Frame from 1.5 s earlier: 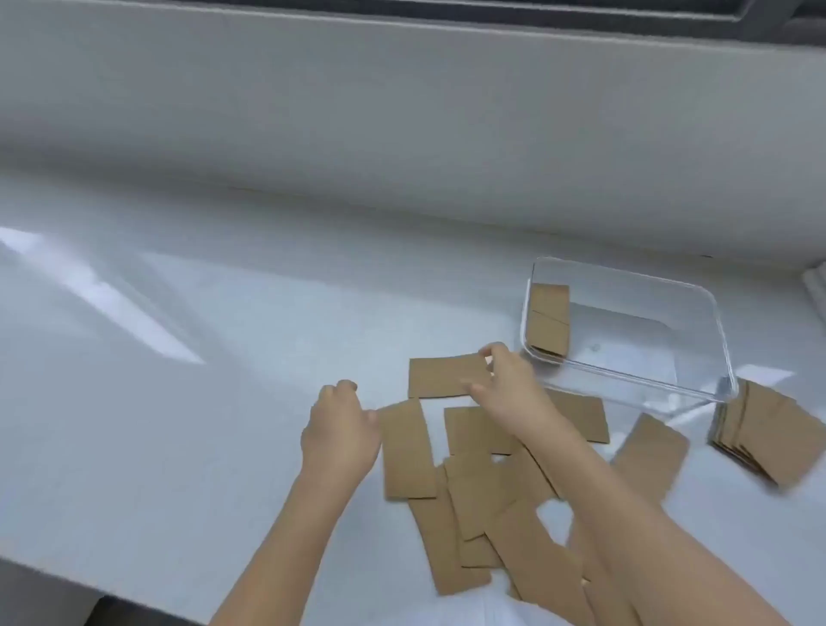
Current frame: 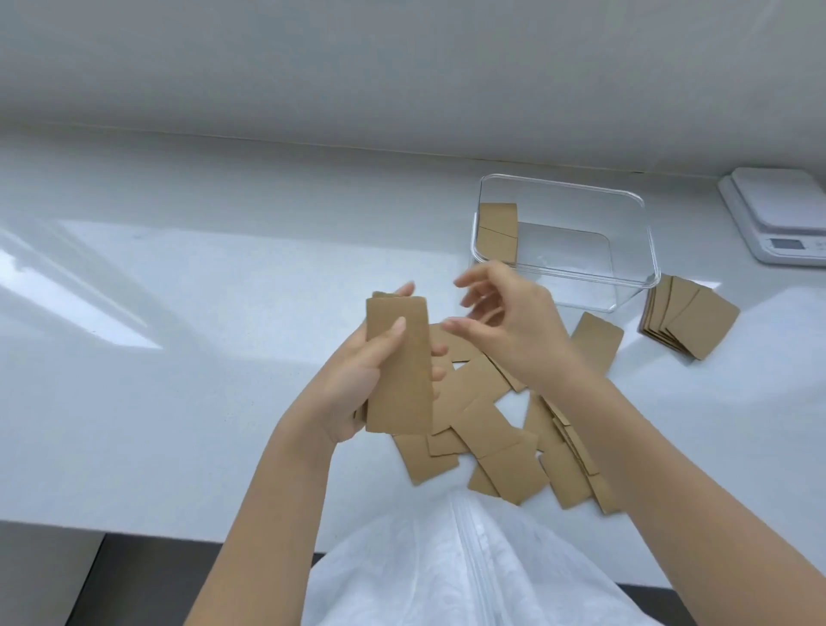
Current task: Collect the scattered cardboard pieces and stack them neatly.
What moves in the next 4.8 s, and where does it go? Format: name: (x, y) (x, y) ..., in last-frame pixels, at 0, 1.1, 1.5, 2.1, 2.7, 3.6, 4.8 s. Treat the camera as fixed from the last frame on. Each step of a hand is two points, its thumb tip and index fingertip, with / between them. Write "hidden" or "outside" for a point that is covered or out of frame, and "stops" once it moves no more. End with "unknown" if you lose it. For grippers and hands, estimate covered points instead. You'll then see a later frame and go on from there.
stack of brown cardboard pieces: (399, 365) (362, 416) (356, 401) (354, 345) (348, 355) (356, 352) (377, 367)
brown cardboard piece: (465, 391) (459, 386) (437, 396) (493, 339) (473, 325) (436, 314) hidden
brown cardboard piece: (454, 345) (454, 345) (454, 345) (454, 345) (454, 345) (399, 284) hidden
left hand: (407, 317)/(426, 296) (370, 380)/(372, 350) (369, 366)/(369, 339) (365, 311)/(365, 286) (360, 320)/(360, 297) (364, 293)/(369, 286) (372, 315)/(383, 302)
right hand: (438, 324)/(453, 289) (473, 370)/(491, 388) (452, 360)/(475, 353) (487, 320)/(499, 300) (465, 322)/(459, 307) (424, 295)/(421, 281) (503, 329)/(558, 319)

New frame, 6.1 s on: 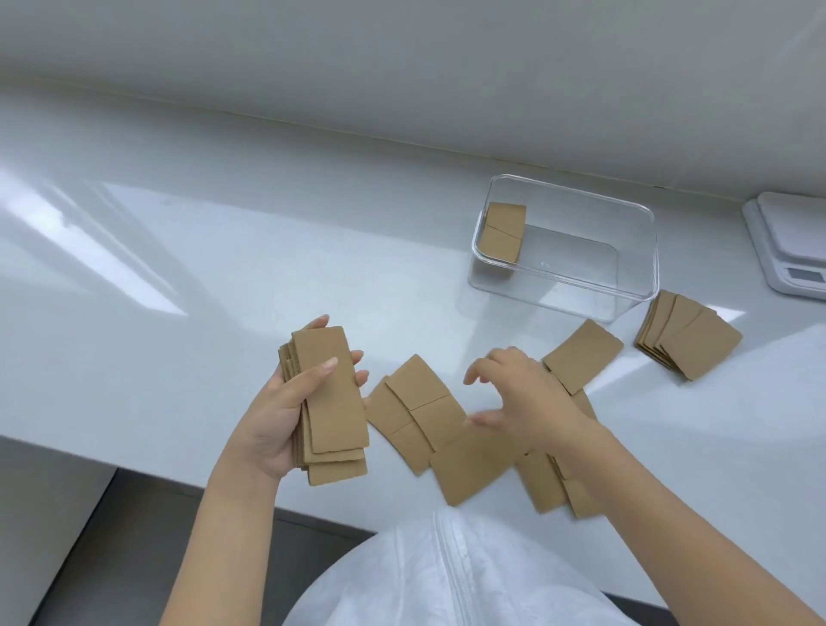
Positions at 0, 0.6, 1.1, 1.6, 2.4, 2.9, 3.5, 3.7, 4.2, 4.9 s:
stack of brown cardboard pieces: (328, 400) (312, 413) (303, 410) (297, 406) (274, 417) (269, 429) (269, 443) (284, 444) (447, 405) (541, 397)
brown cardboard piece: (476, 459) (474, 444) (444, 406) (442, 408) (410, 415) (406, 398) (399, 416) (400, 415) (452, 404) hidden
brown cardboard piece: (427, 401) (427, 401) (427, 401) (427, 401) (380, 412) (375, 421) hidden hidden hidden hidden
brown cardboard piece: (398, 427) (398, 427) (398, 427) (398, 427) (398, 427) (365, 407) hidden hidden hidden hidden
left hand: (340, 362)/(339, 319) (311, 364)/(314, 342) (295, 358)/(297, 342) (287, 356)/(287, 336) (262, 369)/(260, 349) (260, 380)/(255, 360) (261, 392)/(255, 373) (262, 389)/(274, 370) (454, 359)/(473, 358) (574, 355)/(565, 326)
right hand: (459, 417)/(464, 377) (490, 432)/(498, 411) (411, 389)/(421, 367) (419, 375)/(425, 354) (381, 387)/(403, 367) (377, 376)/(391, 333) (369, 405)/(386, 381) (375, 398)/(393, 361) (450, 350)/(445, 334) (579, 342)/(575, 321)

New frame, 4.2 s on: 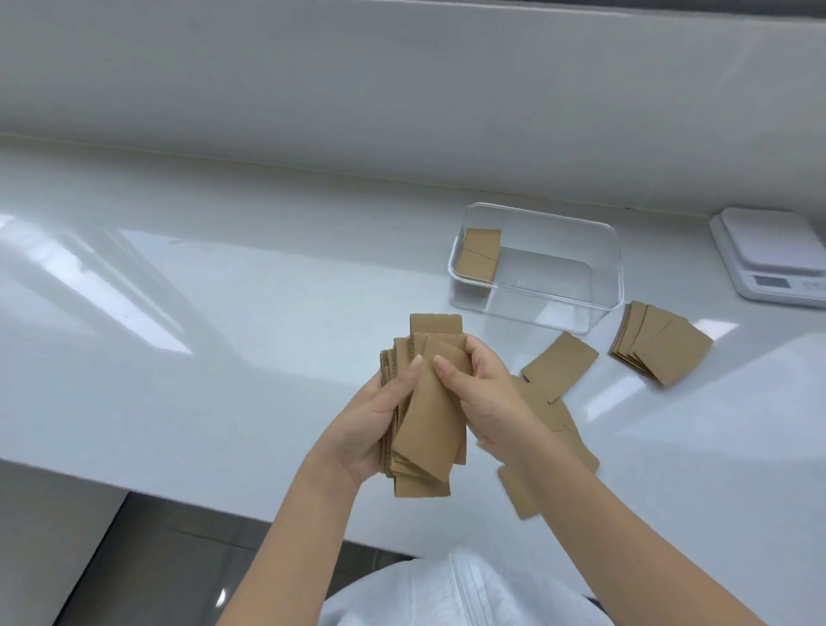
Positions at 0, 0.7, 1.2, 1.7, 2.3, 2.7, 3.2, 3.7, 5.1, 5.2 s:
stack of brown cardboard pieces: (423, 407) (510, 396) (476, 385) (473, 391) (480, 400) (474, 401) (459, 400) (459, 398) (465, 408) (468, 407)
brown cardboard piece: (559, 365) (559, 365) (549, 371) (591, 371) (539, 438) (622, 386) (549, 456) (619, 386) (570, 408) (590, 401)
small bunch of cardboard pieces: (541, 428) (541, 428) (541, 428) (541, 428) (544, 428) (630, 368) hidden hidden hidden hidden
brown cardboard piece: hidden (563, 477) (563, 477) (563, 477) (563, 477) (563, 477) (563, 477) (563, 477) (567, 419) (581, 415)
left hand: (426, 361)/(447, 363) (535, 355)/(533, 332) (481, 334)/(476, 325) (475, 335)/(473, 328) (491, 353)/(479, 337) (482, 353)/(472, 335) (452, 349)/(458, 334) (459, 345)/(457, 333) (461, 357)/(465, 344) (465, 357)/(469, 341)
right hand: (426, 355)/(424, 342) (547, 347)/(546, 329) (539, 364)/(597, 354) (597, 356)/(625, 332) (535, 424)/(554, 400) (626, 365)/(627, 349) (537, 439)/(540, 412) (620, 357)/(613, 349) (566, 397)/(563, 359) (577, 386)/(573, 347)

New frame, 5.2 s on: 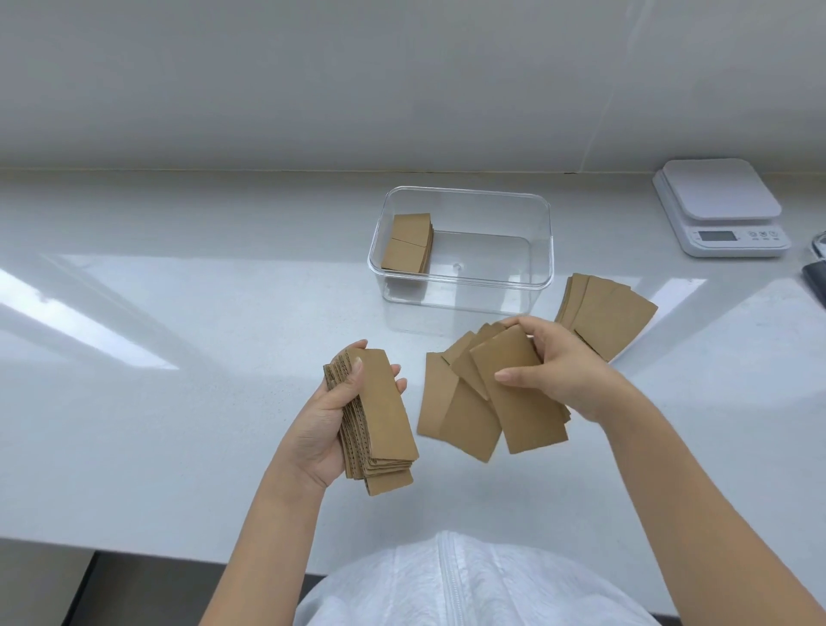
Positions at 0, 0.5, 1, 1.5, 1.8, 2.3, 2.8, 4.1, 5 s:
stack of brown cardboard pieces: (374, 417) (415, 397) (408, 396) (354, 384) (348, 385) (325, 381) (282, 369) (318, 380) (622, 375)
brown cardboard piece: (519, 388) (436, 362) (410, 367) hidden hidden hidden hidden hidden hidden
brown cardboard piece: (461, 350) (461, 350) (461, 350) (461, 350) (481, 373) (442, 388) (419, 390) (283, 366) hidden
brown cardboard piece: (436, 395) (436, 395) (436, 395) (436, 395) (436, 395) (436, 395) (387, 394) hidden hidden
left hand: (364, 364)/(375, 344) (392, 340)/(436, 342) (406, 361)/(443, 350) (347, 347)/(376, 331) (344, 349)/(368, 334) (321, 352)/(342, 334) (283, 341)/(317, 332) (323, 354)/(351, 348) (634, 338)/(610, 343)
right hand: (492, 379)/(483, 337) (416, 335)/(432, 288) (410, 334)/(406, 288) (479, 348)/(506, 313) (478, 387)/(510, 336) (448, 385)/(473, 389) (446, 394)/(468, 367) (338, 347)/(343, 330) (635, 339)/(632, 347)

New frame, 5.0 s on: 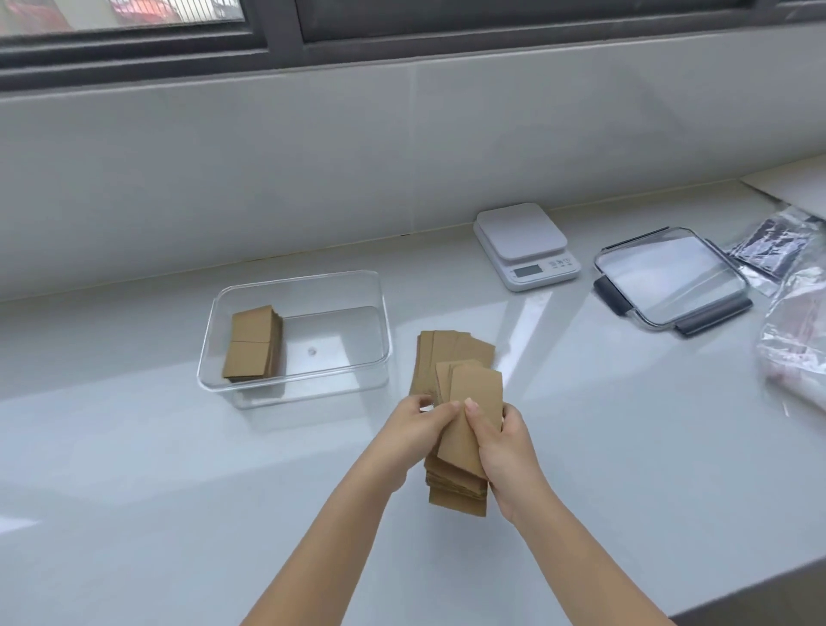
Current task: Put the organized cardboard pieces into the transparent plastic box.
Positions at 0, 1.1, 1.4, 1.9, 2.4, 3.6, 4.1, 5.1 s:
stack of brown cardboard pieces: (465, 432) (461, 372) (445, 408) (330, 468) (329, 475) (308, 461) (292, 457) (263, 438)
left hand: (462, 398)/(452, 400) (448, 367)/(457, 362) (430, 420)/(442, 383) (321, 511)/(290, 431) (321, 536)/(294, 477) (312, 485)/(304, 392) (270, 498)/(265, 414) (235, 411)/(251, 393)
right hand: (464, 397)/(470, 400) (438, 347)/(458, 367) (421, 405)/(436, 388) (323, 466)/(298, 430) (322, 505)/(310, 470) (287, 497)/(299, 438) (315, 466)/(289, 427) (237, 456)/(250, 413)

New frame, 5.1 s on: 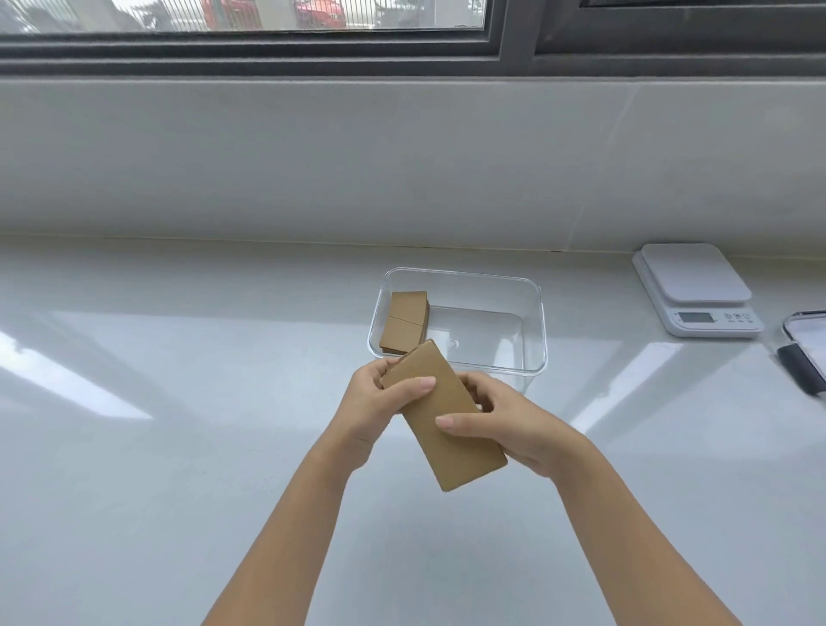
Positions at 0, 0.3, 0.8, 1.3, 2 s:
stack of brown cardboard pieces: (445, 416) (449, 397) (467, 314) (497, 345) (515, 363)
left hand: (436, 385)/(431, 370) (446, 375)/(449, 368) (467, 299)/(461, 309) (507, 328)/(483, 337) (517, 342)/(507, 360)
right hand: (433, 425)/(428, 389) (441, 408)/(437, 381) (538, 301)/(551, 296) (544, 324)/(533, 340) (547, 336)/(547, 354)

